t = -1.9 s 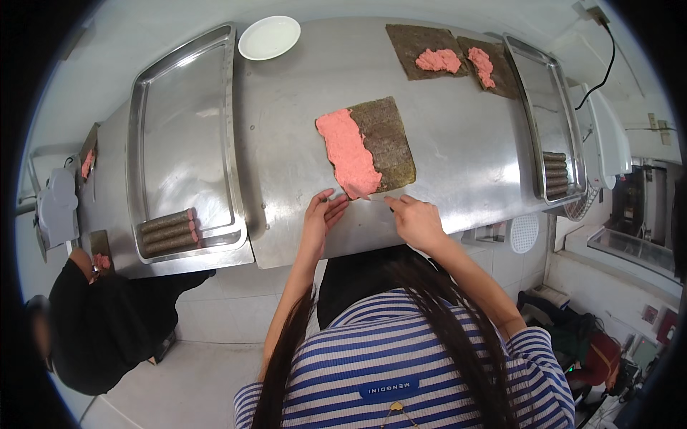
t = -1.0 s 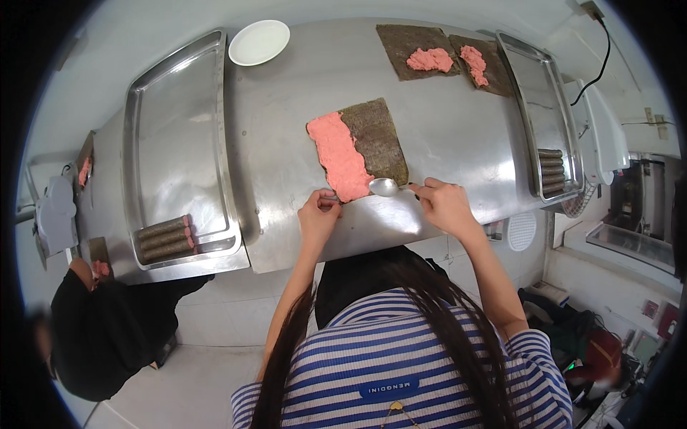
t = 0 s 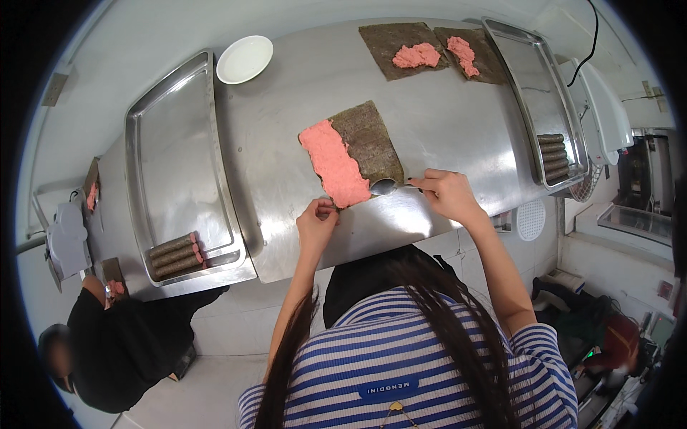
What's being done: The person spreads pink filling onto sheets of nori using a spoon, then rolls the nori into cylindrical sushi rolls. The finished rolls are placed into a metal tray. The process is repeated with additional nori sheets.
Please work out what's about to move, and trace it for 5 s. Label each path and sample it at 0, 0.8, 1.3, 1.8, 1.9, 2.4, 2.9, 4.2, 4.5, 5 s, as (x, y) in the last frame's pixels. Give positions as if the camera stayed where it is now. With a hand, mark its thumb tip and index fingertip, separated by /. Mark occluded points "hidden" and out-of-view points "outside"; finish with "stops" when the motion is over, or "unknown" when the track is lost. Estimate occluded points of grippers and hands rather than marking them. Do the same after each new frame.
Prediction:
metal spoon: (404, 186) (354, 126) (351, 148) (354, 135) (359, 152) (365, 169) (364, 170) (358, 127) (366, 149) (386, 188)
right hand: (429, 191)/(413, 183) (376, 128)/(361, 124) (371, 143)/(357, 143) (373, 137)/(361, 133) (379, 155)/(366, 151) (387, 173)/(374, 169) (385, 165)/(370, 163) (377, 132)/(370, 131) (388, 154)/(378, 151) (407, 194)/(397, 189)

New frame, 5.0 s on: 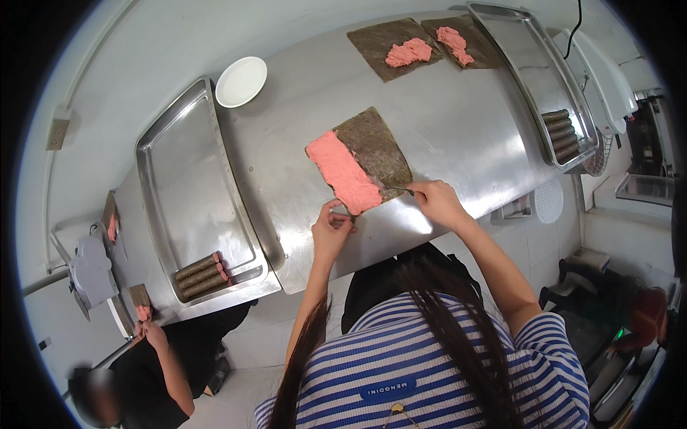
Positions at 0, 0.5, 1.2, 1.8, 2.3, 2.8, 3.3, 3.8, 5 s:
metal spoon: (397, 189) (404, 212) (386, 197) (381, 190) (371, 186) (363, 168) (354, 166) (378, 170) (350, 133)
right hand: (418, 192)/(409, 189) (423, 221)/(418, 215) (407, 220)/(399, 202) (399, 211)/(391, 192) (390, 206)/(383, 189) (379, 188)/(373, 172) (376, 175)/(366, 163) (399, 158)/(388, 161) (368, 121)/(360, 124)

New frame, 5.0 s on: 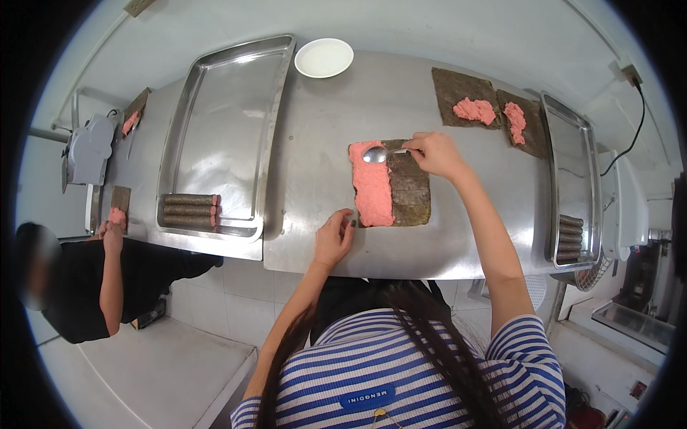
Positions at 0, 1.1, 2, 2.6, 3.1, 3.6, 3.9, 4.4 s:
metal spoon: (395, 152) (393, 229) (395, 227) (400, 228) (395, 168) (388, 221) (389, 229) (383, 227)
right hand: (416, 150)/(407, 148) (416, 244)/(407, 232) (409, 253)/(409, 233) (421, 242)/(415, 230) (418, 178)/(410, 170) (405, 236)/(400, 225) (404, 250)/(399, 234) (403, 244)/(394, 230)

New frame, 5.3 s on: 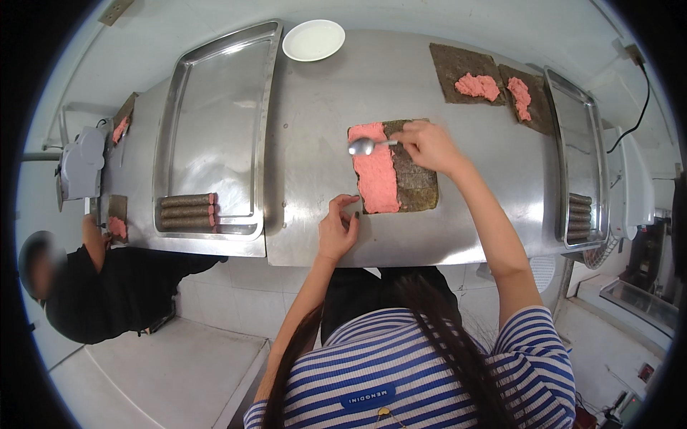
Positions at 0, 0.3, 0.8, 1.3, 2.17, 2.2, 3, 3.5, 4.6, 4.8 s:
metal spoon: (383, 143) (386, 117) (392, 153) (385, 124) (398, 174) (398, 161) (404, 202) (412, 211) (410, 157) (427, 204)
right hand: (410, 141)/(396, 134) (410, 127)/(400, 119) (413, 155)/(407, 152) (405, 135)/(397, 126) (421, 172)/(410, 167) (421, 166)/(409, 160) (425, 213)/(414, 203) (431, 223)/(421, 213) (425, 166)/(415, 158) (437, 203)/(426, 199)

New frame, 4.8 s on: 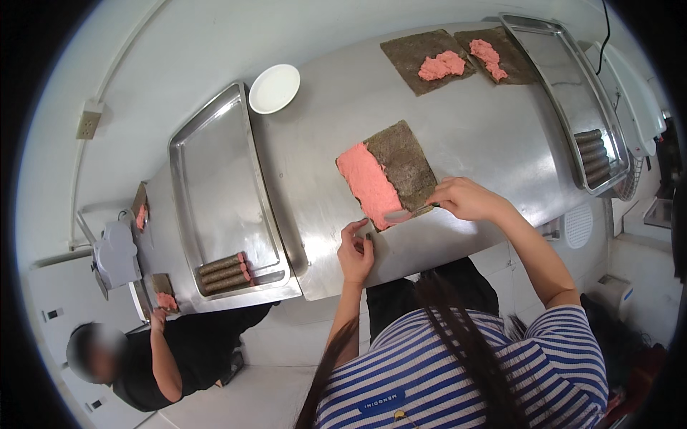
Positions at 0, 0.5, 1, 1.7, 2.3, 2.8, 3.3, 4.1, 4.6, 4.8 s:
metal spoon: (419, 209) (392, 153) (420, 197) (469, 160) (446, 103) stops
left hand: (366, 237)/(358, 223) (361, 238)/(354, 225) (363, 234)/(354, 219) (365, 222)/(363, 210) (373, 239)/(370, 231) (382, 228)/(378, 225) (384, 225)/(381, 222) (362, 200)/(366, 189) (368, 181)/(365, 172) (372, 180)/(365, 165)
right hand: (440, 199)/(428, 199) (408, 156)/(402, 157) (440, 200)/(432, 199) (484, 176)/(473, 171) (463, 115)/(463, 110) (448, 177)/(454, 174) (389, 231)/(391, 225) (388, 226)/(392, 224) (400, 225)/(404, 223) (405, 224)/(410, 218)

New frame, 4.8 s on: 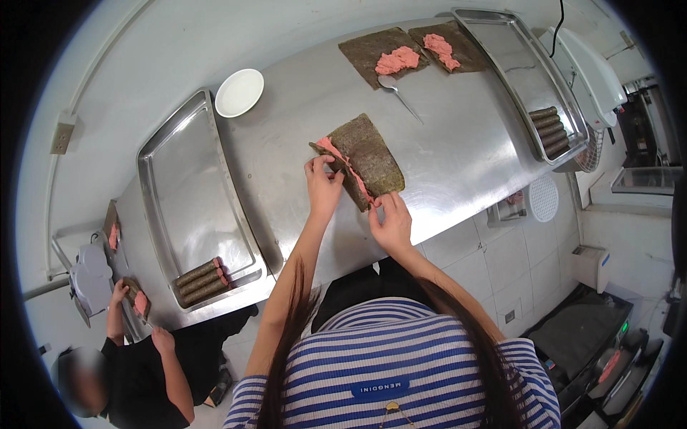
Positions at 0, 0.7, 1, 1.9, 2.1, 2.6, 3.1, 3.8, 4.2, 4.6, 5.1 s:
nori sheet with pink filling: (361, 161) (362, 159) (365, 159) (368, 193) stops
left hand: (338, 172)/(330, 158) (329, 170)/(341, 155) (333, 162)/(344, 155) (346, 224)/(348, 209) (344, 223)/(346, 209) (338, 223)/(338, 211) (335, 223)/(338, 211) (347, 228)/(345, 212) (345, 225)/(340, 208) (349, 224)/(350, 205) (350, 222)/(348, 211)
right hand: (374, 209)/(379, 203) (350, 197)/(354, 177) (354, 194)/(358, 173) (365, 217)/(365, 211) (379, 216)/(380, 210) (399, 212)/(398, 207) (376, 217)/(375, 211) (381, 213)/(378, 208) (403, 206)/(397, 197) (372, 216)/(366, 206) (392, 208)/(391, 202)

